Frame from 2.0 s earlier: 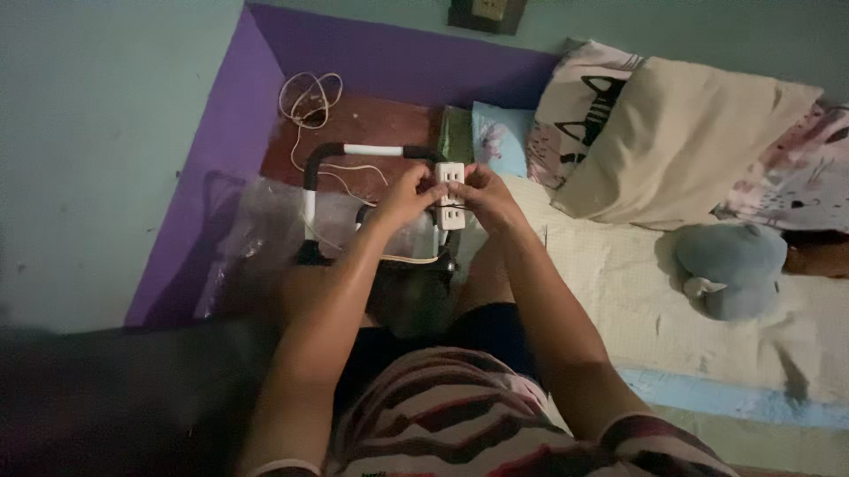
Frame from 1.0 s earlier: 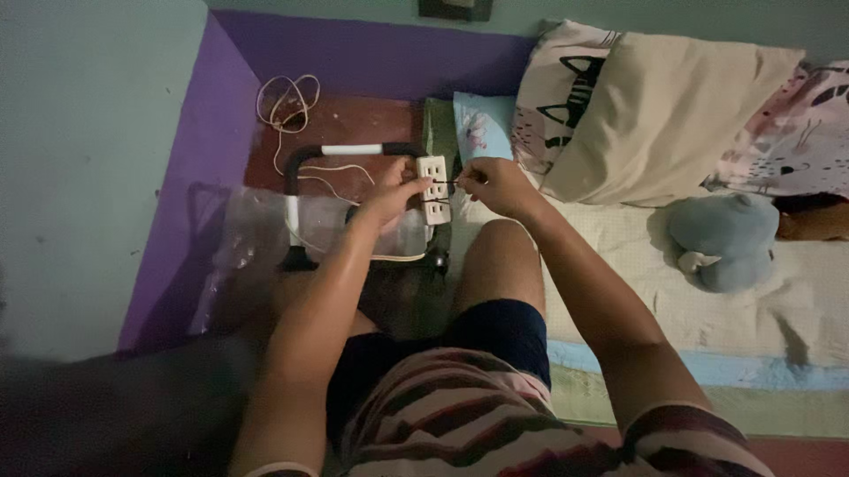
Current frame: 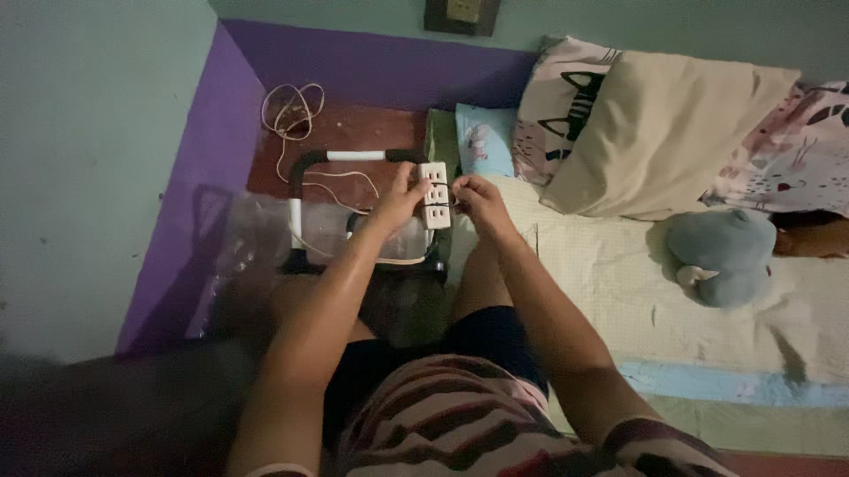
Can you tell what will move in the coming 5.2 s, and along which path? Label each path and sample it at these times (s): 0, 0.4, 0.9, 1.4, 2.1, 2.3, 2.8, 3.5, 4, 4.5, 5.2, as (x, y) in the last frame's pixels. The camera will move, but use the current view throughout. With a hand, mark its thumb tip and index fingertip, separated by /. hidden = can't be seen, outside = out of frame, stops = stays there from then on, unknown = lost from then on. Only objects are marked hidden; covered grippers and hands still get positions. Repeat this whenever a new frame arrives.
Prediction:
left hand: (428, 179)/(422, 167) (432, 185)/(426, 169) (433, 187)/(428, 171) (439, 187)/(430, 171) (441, 187)/(433, 172) (443, 187)/(433, 175) (440, 185)/(435, 177) (433, 191)/(434, 177) (434, 188)/(435, 174) (443, 195)/(436, 179) (447, 189)/(434, 174)

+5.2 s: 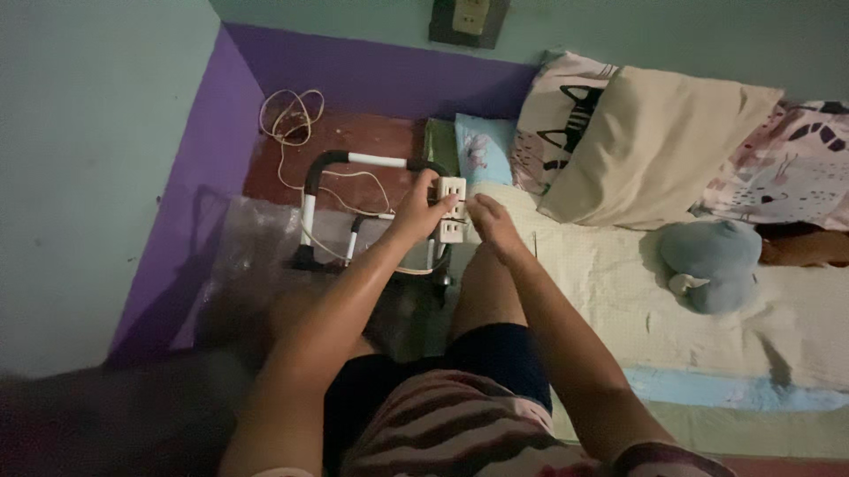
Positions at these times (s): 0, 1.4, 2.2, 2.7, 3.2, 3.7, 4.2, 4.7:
left hand: (455, 197)/(441, 181) (445, 196)/(445, 189) (455, 212)/(455, 202) (455, 210)/(451, 199) (454, 208)/(451, 198) (455, 199)/(447, 192) (444, 219)/(434, 206) (442, 279)/(426, 270)
right hand: (470, 203)/(466, 212) (471, 201)/(468, 207) (456, 227)/(456, 226) (461, 226)/(462, 232) (472, 219)/(469, 232) (468, 227)/(467, 230) (446, 258)/(447, 256) (449, 251)/(448, 252)

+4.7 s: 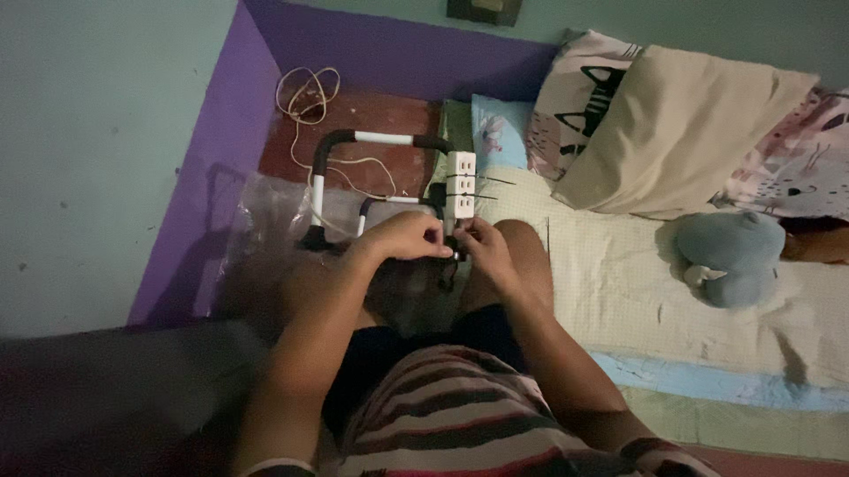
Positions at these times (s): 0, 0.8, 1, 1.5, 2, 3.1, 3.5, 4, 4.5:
left hand: (450, 258)/(434, 248) (436, 247)/(431, 239) (437, 248)/(428, 242) (445, 241)/(435, 232) (449, 239)/(443, 226) (451, 231)/(443, 224) stops
right hand: (458, 231)/(457, 232) (455, 238)/(460, 233) (455, 242)/(459, 236) (457, 235)/(459, 230) (459, 226)/(463, 221) (456, 226)/(464, 222) (456, 226)/(467, 229) (487, 217)/(479, 226) (537, 261)/(548, 261)

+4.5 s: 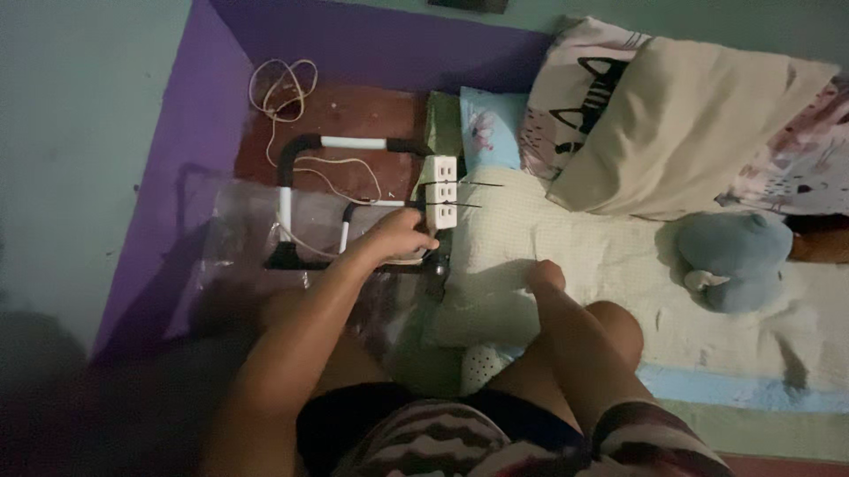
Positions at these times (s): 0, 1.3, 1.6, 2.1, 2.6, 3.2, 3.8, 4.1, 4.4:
black zip tie: (535, 252) (477, 245) (463, 246) (445, 249) (429, 246) (426, 242) (428, 235) stops
left hand: (434, 248)/(427, 240) (404, 246)/(402, 243) (401, 244)/(400, 239) (400, 242)/(398, 237) (400, 234)/(397, 228) (398, 229)/(397, 223) (401, 229)/(400, 223) stops
right hand: (530, 268)/(542, 268) (459, 238)/(462, 239) (467, 240)/(504, 233) (479, 251)/(481, 238) (441, 242)/(434, 242) (440, 238)/(428, 230) (432, 229)/(425, 223) stops

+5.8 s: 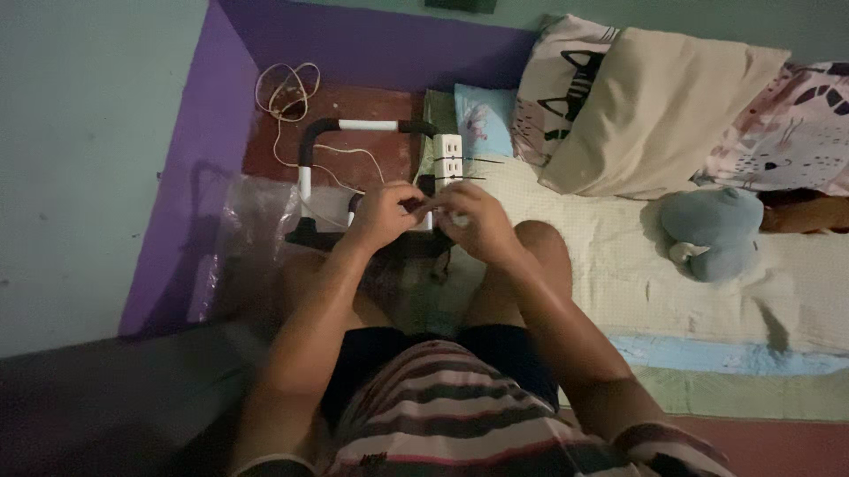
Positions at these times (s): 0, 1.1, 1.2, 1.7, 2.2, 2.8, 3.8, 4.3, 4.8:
black zip tie: (428, 205) (433, 204) (432, 204) (429, 205) (452, 205) (467, 205) (436, 204) stops
right hand: (445, 222)/(435, 208) (438, 210)/(433, 199) (437, 213)/(433, 202) (449, 209)/(438, 205) (469, 200)/(466, 199) (496, 196)/(499, 193) (437, 209)/(446, 211) (440, 213)/(445, 212) (442, 215)/(444, 212)

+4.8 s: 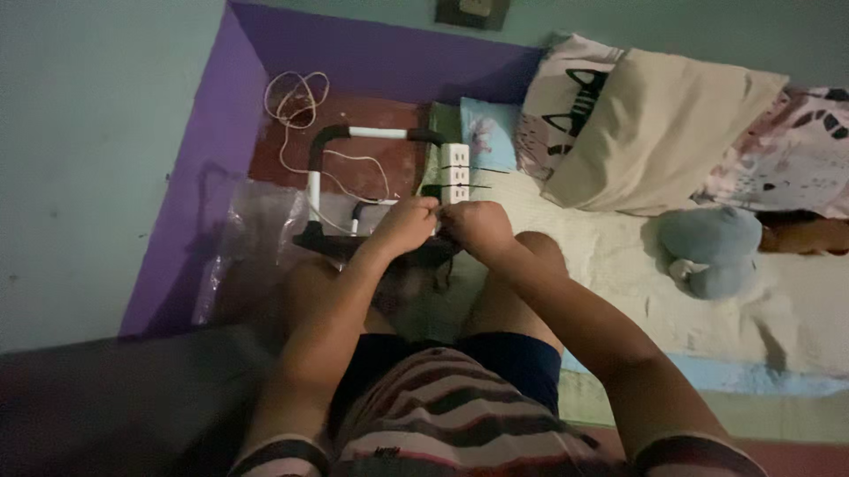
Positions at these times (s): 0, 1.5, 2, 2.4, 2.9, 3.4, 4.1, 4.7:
black zip tie: (440, 212) (457, 216) (504, 221) (504, 216) (501, 218) (492, 223) (500, 211) (494, 215)
left hand: (434, 214)/(434, 215) (437, 222)/(434, 206) (451, 223)/(440, 214) (448, 224)/(442, 217) (454, 218)/(448, 217) (450, 219)/(439, 213) (436, 211)/(429, 195) (423, 193)/(422, 177)
right hand: (447, 223)/(449, 221) (448, 211)/(454, 207) (467, 213)/(469, 219) (465, 215)/(462, 216) (461, 212)/(459, 215) (460, 217)/(467, 223) (472, 210)/(466, 215) (528, 190)/(587, 181)

